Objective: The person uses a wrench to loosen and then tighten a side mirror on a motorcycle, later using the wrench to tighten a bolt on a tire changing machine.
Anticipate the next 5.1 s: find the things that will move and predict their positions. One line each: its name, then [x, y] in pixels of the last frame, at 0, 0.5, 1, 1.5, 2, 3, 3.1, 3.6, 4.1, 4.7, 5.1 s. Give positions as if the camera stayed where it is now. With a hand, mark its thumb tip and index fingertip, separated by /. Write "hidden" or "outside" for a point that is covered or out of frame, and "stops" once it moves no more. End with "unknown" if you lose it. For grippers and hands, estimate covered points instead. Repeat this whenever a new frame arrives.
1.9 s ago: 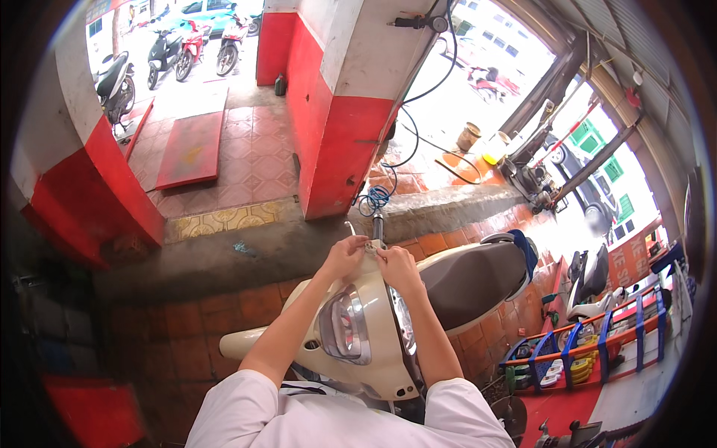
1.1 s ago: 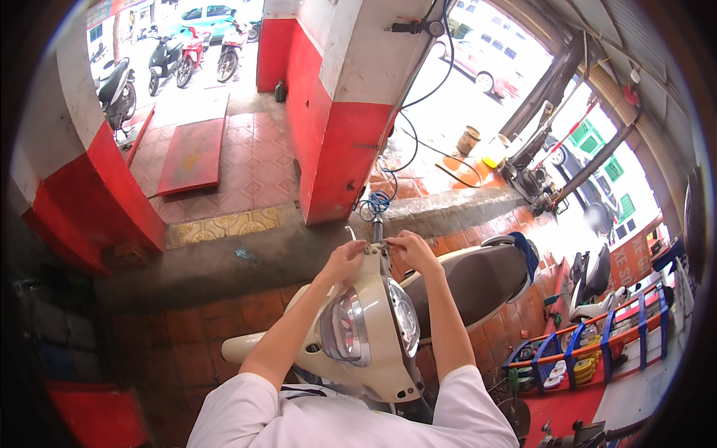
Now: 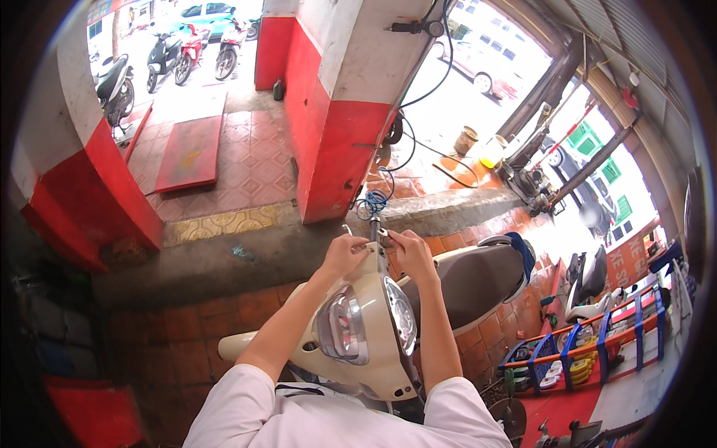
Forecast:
long silver wrench: [389, 236] [400, 258] [399, 261] [399, 267] [405, 264] [417, 269] [415, 270] [425, 277] [406, 355] outside outside
left hand: [369, 253]/[365, 243] [368, 253]/[368, 243] [370, 251]/[365, 241] [366, 250]/[361, 246] [360, 251]/[365, 245] [357, 246]/[358, 240] [358, 243]/[354, 237] [369, 259]/[366, 252] [381, 327]/[384, 320] [416, 433]/[422, 427] outside
right hand: [395, 241]/[389, 233] [402, 263]/[398, 253] [400, 265]/[397, 257] [401, 270]/[397, 263] [405, 270]/[400, 265] [415, 267]/[410, 264] [412, 268]/[407, 264] [404, 278]/[405, 272] [385, 346]/[393, 341] outside outside

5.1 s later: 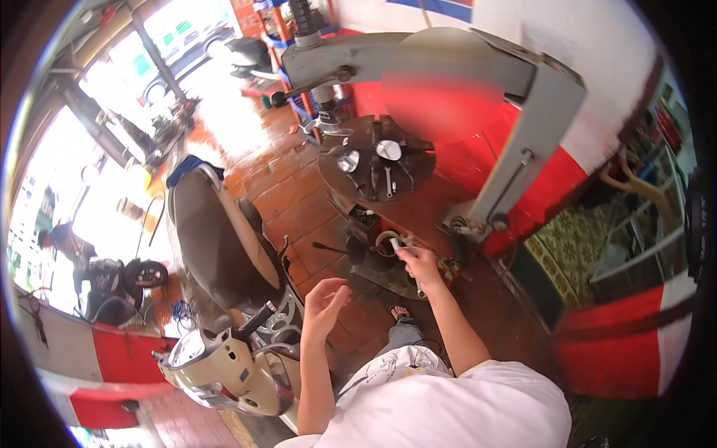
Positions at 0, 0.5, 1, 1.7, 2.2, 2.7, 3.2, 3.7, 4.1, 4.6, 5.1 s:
long silver wrench: [407, 264] [407, 196] [388, 221] [385, 226] [405, 184] [397, 179] [396, 183] [396, 183] hidden hidden hidden
left hand: [343, 290]/[344, 284] [359, 258]/[358, 257] [350, 254]/[352, 256] [373, 235]/[379, 239] [371, 245]/[373, 246] [373, 244]/[376, 246] [355, 243]/[333, 239] [296, 351]/[277, 351] outside/[282, 447] [310, 447]/outside [280, 442]/[280, 443]
right hand: [398, 251]/[395, 254] [398, 194]/[401, 201] [388, 221]/[382, 218] [399, 226]/[392, 230] [411, 191]/[410, 189] [405, 187]/[405, 184] [353, 228]/[333, 245] [292, 354]/[280, 361] [297, 443]/[295, 443] outside outside

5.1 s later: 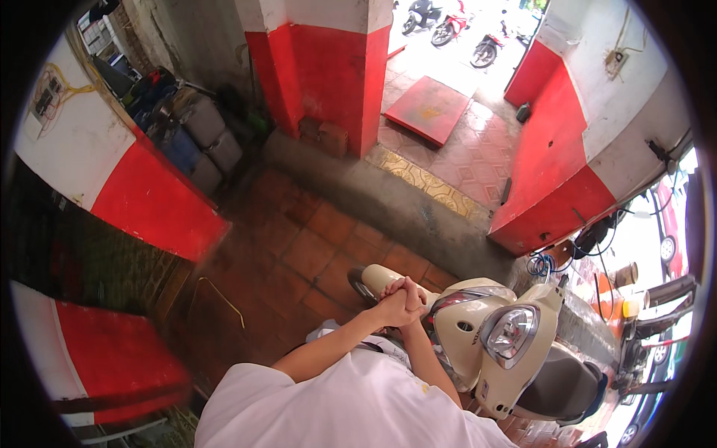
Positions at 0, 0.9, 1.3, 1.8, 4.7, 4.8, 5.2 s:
left hand: [424, 311]/[422, 302] [371, 236]/[369, 238] [336, 192]/[336, 195] [341, 142]/[339, 146] [463, 92]/[459, 99] [466, 100]/[461, 104] [469, 129]/[467, 135]
right hand: [397, 284]/[384, 289] [355, 218]/[343, 226] [321, 183]/[311, 191] [329, 157]/[331, 159] [460, 93]/[454, 92] [464, 96]/[458, 94] [473, 130]/[465, 125]

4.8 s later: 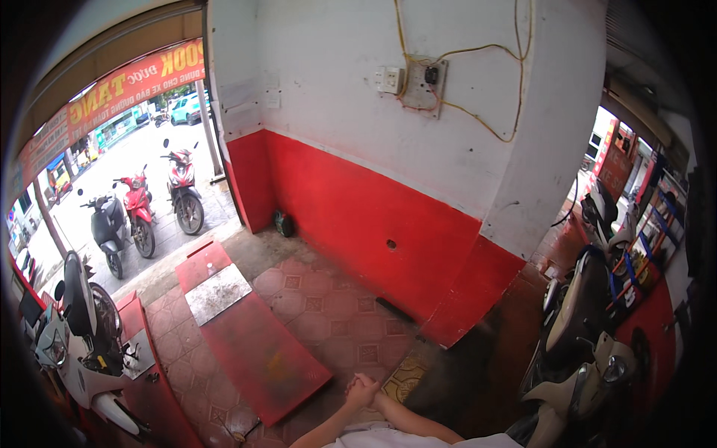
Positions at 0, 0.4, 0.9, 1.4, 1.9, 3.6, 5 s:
left hand: [380, 383]/[365, 382] [444, 400]/[437, 397] [495, 433]/[490, 430] outside outside [627, 382]/[632, 363] [633, 367]/[631, 366]
right hand: [357, 374]/[355, 385] [419, 382]/[412, 392] [501, 413]/[490, 417] [528, 444]/[521, 438] outside/[543, 447] unknown

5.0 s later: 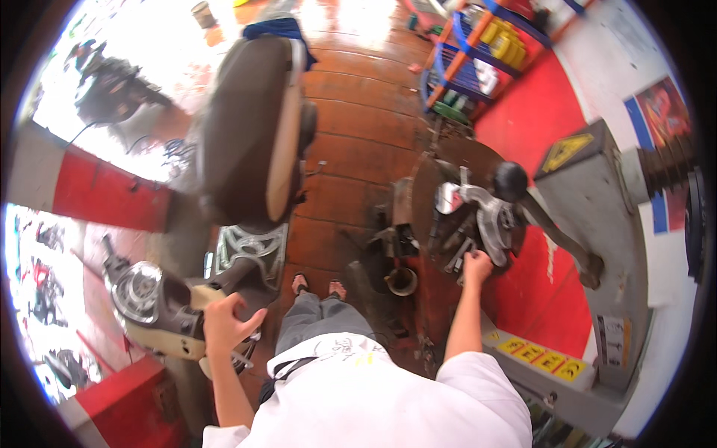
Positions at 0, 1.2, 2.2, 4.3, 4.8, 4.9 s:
small metal mirror adapter bolt: [467, 255] [189, 350] [192, 345] [180, 341] [184, 342] [185, 348]
left hand: [262, 312]/[242, 313] [200, 357]/[181, 345] [198, 345]/[189, 342] [177, 342]/[177, 346] [186, 343]/[183, 346] [188, 345]/[184, 347]
right hand: [471, 253]/[476, 251] [195, 352]/[186, 346] [199, 352]/[194, 347] [447, 263]/[453, 270] [450, 257]/[458, 263] [452, 256]/[458, 262]

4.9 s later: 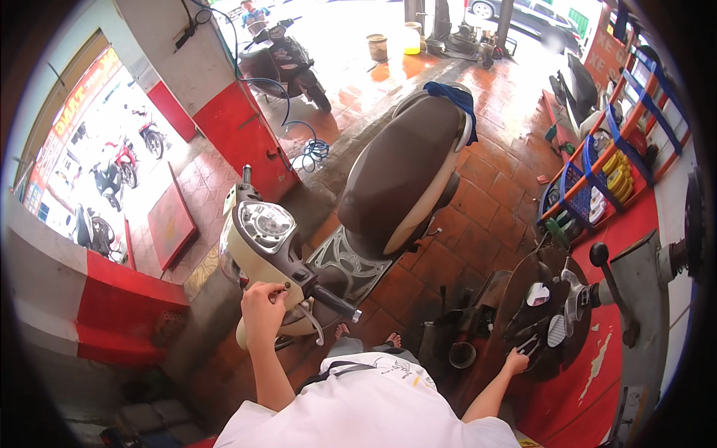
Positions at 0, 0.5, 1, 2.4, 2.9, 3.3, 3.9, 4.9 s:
long silver wrench: [529, 351] [529, 351] [529, 351] [529, 351] [529, 351] [524, 358] [540, 359] [256, 368]
short silver wrench: [524, 345] [513, 336] [428, 297] [487, 354] [516, 347] stops
small metal mirror adapter bolt: [281, 290] [278, 294] [279, 289] [413, 350] [458, 352] [462, 349] [434, 356] [341, 311]
left hand: [287, 289]/[279, 289] [286, 289]/[279, 291] [288, 288]/[282, 284] [408, 351]/[412, 348] [454, 354]/[458, 351] [458, 349]/[462, 345] [433, 361]/[438, 357] [264, 340]/[273, 343]
right hand: [515, 347]/[516, 356] [507, 339]/[506, 341] [438, 309]/[432, 316] [476, 358]/[480, 348] [496, 355]/[506, 356] [512, 366]/[505, 367] [518, 374]/[517, 372] [282, 371]/[280, 371]

